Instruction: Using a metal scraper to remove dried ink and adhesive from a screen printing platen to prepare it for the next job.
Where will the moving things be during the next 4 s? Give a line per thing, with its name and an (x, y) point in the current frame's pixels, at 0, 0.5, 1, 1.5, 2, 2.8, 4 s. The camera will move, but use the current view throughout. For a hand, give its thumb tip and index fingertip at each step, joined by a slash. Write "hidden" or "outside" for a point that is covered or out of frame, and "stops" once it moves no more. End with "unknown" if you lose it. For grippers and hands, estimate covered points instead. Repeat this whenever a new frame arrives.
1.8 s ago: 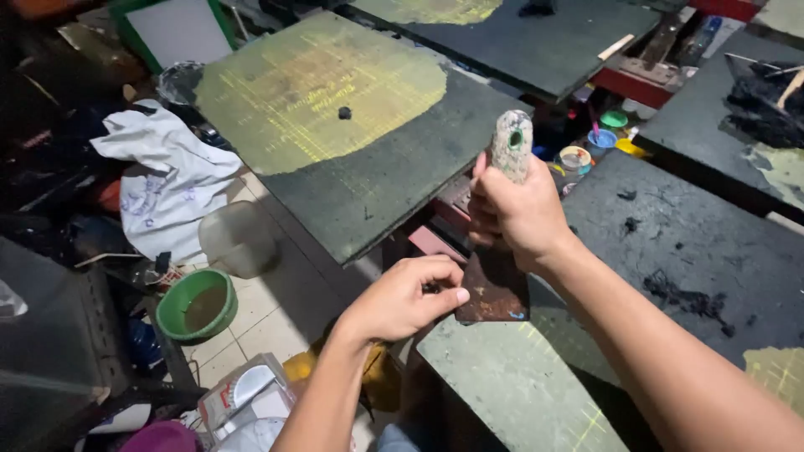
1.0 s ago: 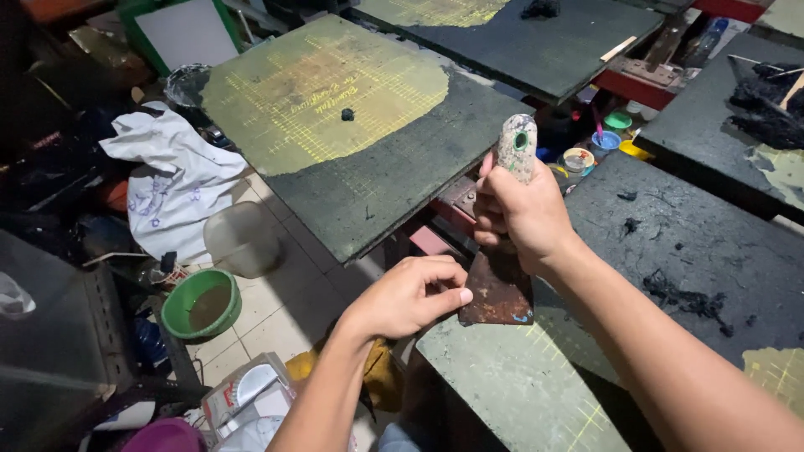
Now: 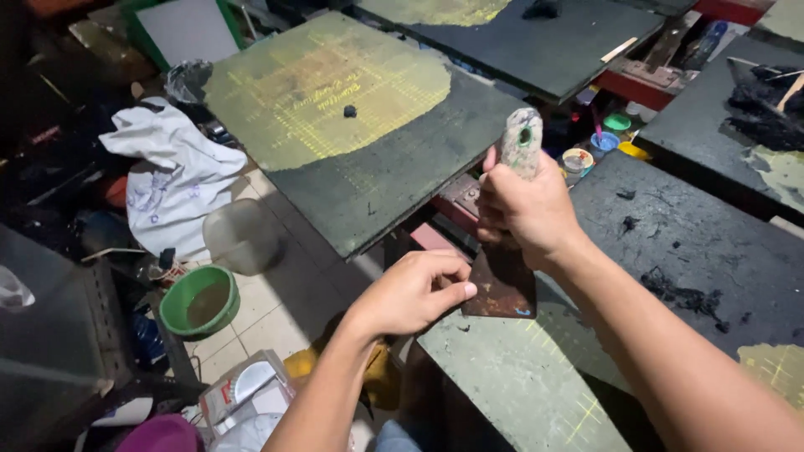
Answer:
rusty metal scraper with paint-crusted handle: (507, 229) (506, 228) (501, 232) (491, 234) (535, 210) (497, 237) (499, 244)
left hand: (468, 289)/(466, 295) (464, 285)/(464, 293) (461, 291)/(458, 296) (452, 296)/(444, 300) (438, 271)/(455, 260) (461, 312)/(460, 312) (469, 315)/(467, 316)
right hand: (482, 176)/(481, 161) (482, 169)/(485, 163) (478, 165)/(483, 169) (464, 180)/(466, 171) (540, 135)/(551, 141) (467, 182)/(470, 179) (467, 189)/(472, 186)

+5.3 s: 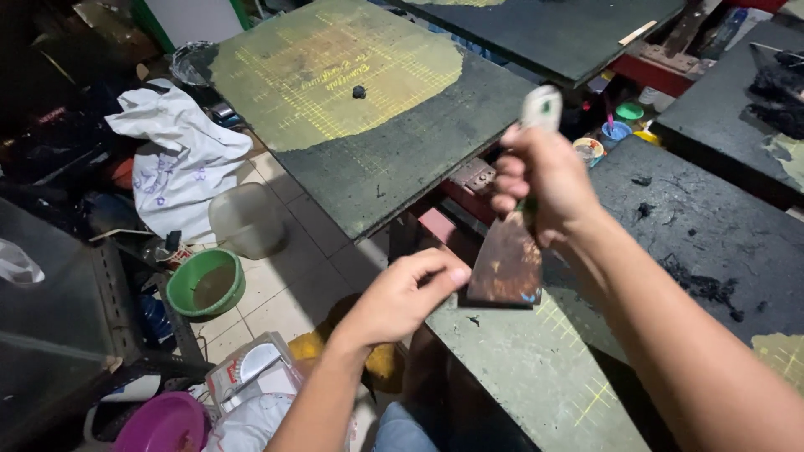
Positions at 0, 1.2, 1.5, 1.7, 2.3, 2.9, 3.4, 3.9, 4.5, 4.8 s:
rusty metal scraper with paint-crusted handle: (519, 211) (526, 203) (524, 203) (523, 207) (550, 170) (548, 177) (558, 152) (550, 215) stops
left hand: (463, 275)/(475, 280) (374, 209)/(380, 205) (359, 218)/(369, 207) (355, 215)/(362, 215) (453, 267)/(466, 256) (472, 280)/(475, 281) (447, 232)/(463, 245) (490, 257)/(494, 250) (484, 259)/(487, 257) (484, 260)/(488, 259)
right hand: (502, 135)/(508, 139) (509, 135)/(515, 135) (506, 134)/(512, 137) (503, 136)/(509, 139) (579, 77)/(558, 98) (562, 87)/(538, 107) (554, 42)/(547, 73) (591, 112)/(567, 134) (579, 110)/(557, 134) (580, 111)/(563, 134)

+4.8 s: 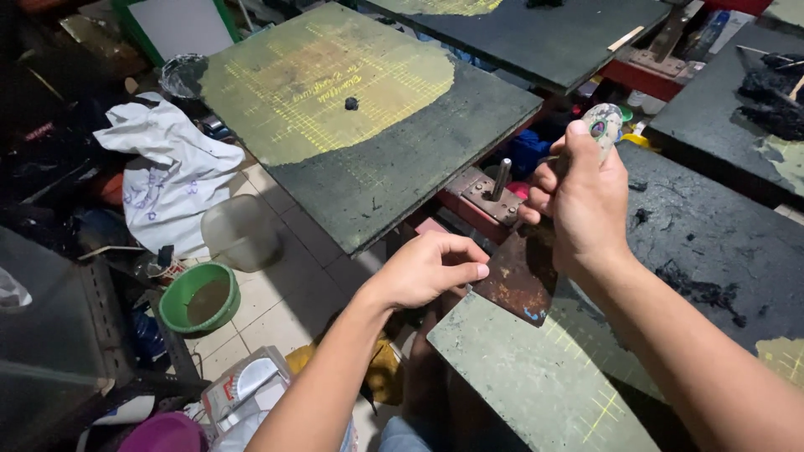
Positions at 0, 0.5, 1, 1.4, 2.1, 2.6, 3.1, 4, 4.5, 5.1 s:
rusty metal scraper with paint-crusted handle: (548, 226) (545, 228) (540, 228) (535, 229) (534, 230) (539, 228) (527, 232) (518, 236) (550, 215) (554, 213)
left hand: (484, 273)/(487, 272) (483, 274)/(486, 271) (480, 275)/(484, 275) (477, 275)/(479, 276) (478, 278)/(480, 275) (482, 276)/(484, 277) (472, 278)/(473, 280) (461, 276)/(464, 277) (439, 264)/(448, 261) (460, 295)/(447, 315)
right hand: (575, 122)/(559, 145) (574, 125)/(555, 149) (568, 124)/(551, 150) (563, 129)/(545, 152) (558, 127)/(543, 151) (570, 125)/(551, 151) (559, 132)/(541, 157) (553, 135)/(533, 160) (625, 120)/(590, 138) (607, 111)/(578, 131)

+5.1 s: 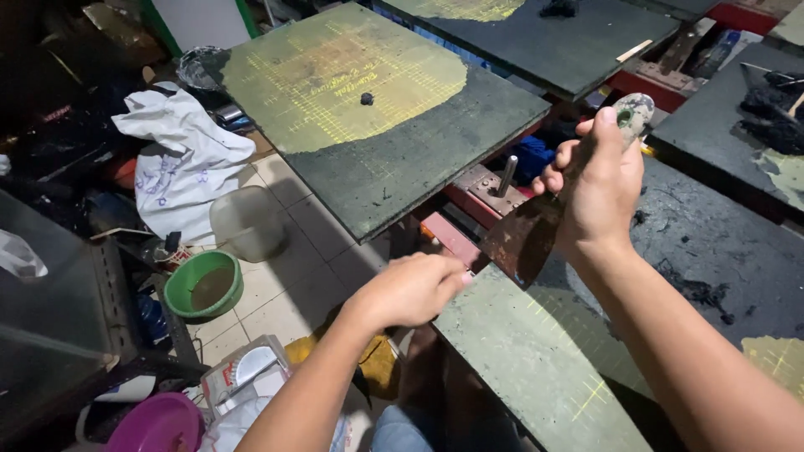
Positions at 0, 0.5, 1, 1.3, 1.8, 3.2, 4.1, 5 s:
rusty metal scraper with paint-crusted handle: (557, 203) (545, 216) (537, 228) (531, 232) (531, 231) (519, 234) (516, 238) (511, 235)
left hand: (465, 280)/(451, 299) (467, 296)/(450, 302) (475, 268)/(482, 258) (474, 271)/(477, 268) (474, 269)/(476, 275) (466, 267)/(464, 273) (462, 276)/(461, 281) (460, 272)/(459, 277)
right hand: (610, 110)/(583, 128) (590, 112)/(559, 137) (568, 127)/(548, 153) (548, 135)/(538, 164) (540, 137)/(540, 173) (535, 142)/(535, 175) (522, 141)/(527, 182) (524, 140)/(525, 178)

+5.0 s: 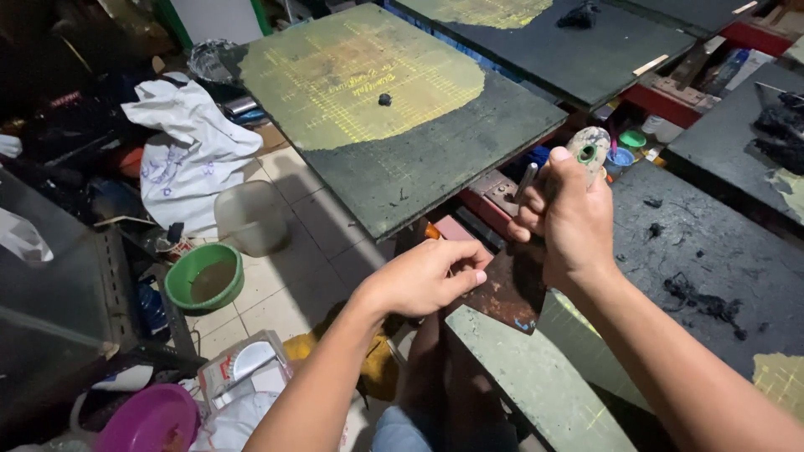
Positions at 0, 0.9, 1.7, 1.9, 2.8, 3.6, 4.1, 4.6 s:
rusty metal scraper with paint-crusted handle: (536, 241) (539, 242) (540, 242) (535, 244) (535, 247) (535, 247) (533, 247) (561, 230)
right hand: (554, 148)/(553, 185) (553, 147)/(554, 185) (551, 148)/(553, 177) (544, 152)/(547, 180) (543, 156)/(545, 179) (544, 157)/(546, 185) (544, 157)/(545, 190) (630, 131)/(592, 154)

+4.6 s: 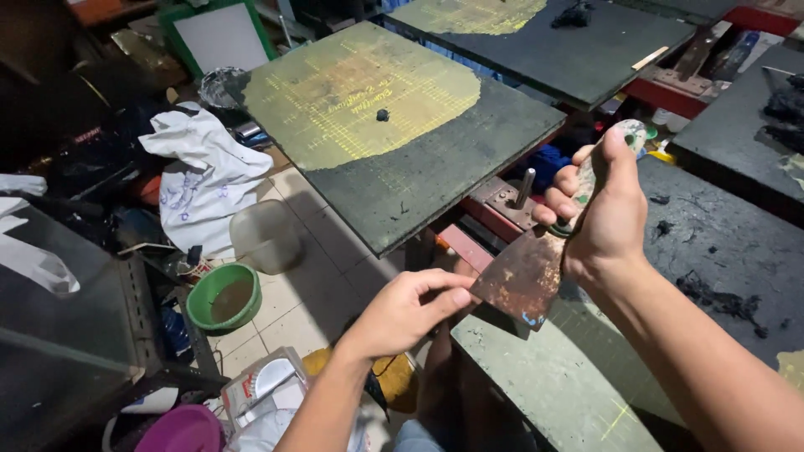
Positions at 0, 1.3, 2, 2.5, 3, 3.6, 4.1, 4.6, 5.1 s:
left hand: (469, 294)/(479, 287) (471, 341)/(463, 342) (459, 343)/(465, 327) (464, 326)/(461, 331) (382, 225)/(381, 224) (353, 233)/(369, 201) (464, 265)/(452, 292) (379, 210)/(376, 159) (488, 296)/(490, 271)
right hand: (616, 132)/(581, 156) (596, 127)/(572, 158) (588, 129)/(567, 159) (580, 133)/(562, 162) (574, 134)/(553, 158) (570, 134)/(552, 167) (569, 137)/(553, 169) (561, 138)/(551, 169) (563, 142)/(537, 166)

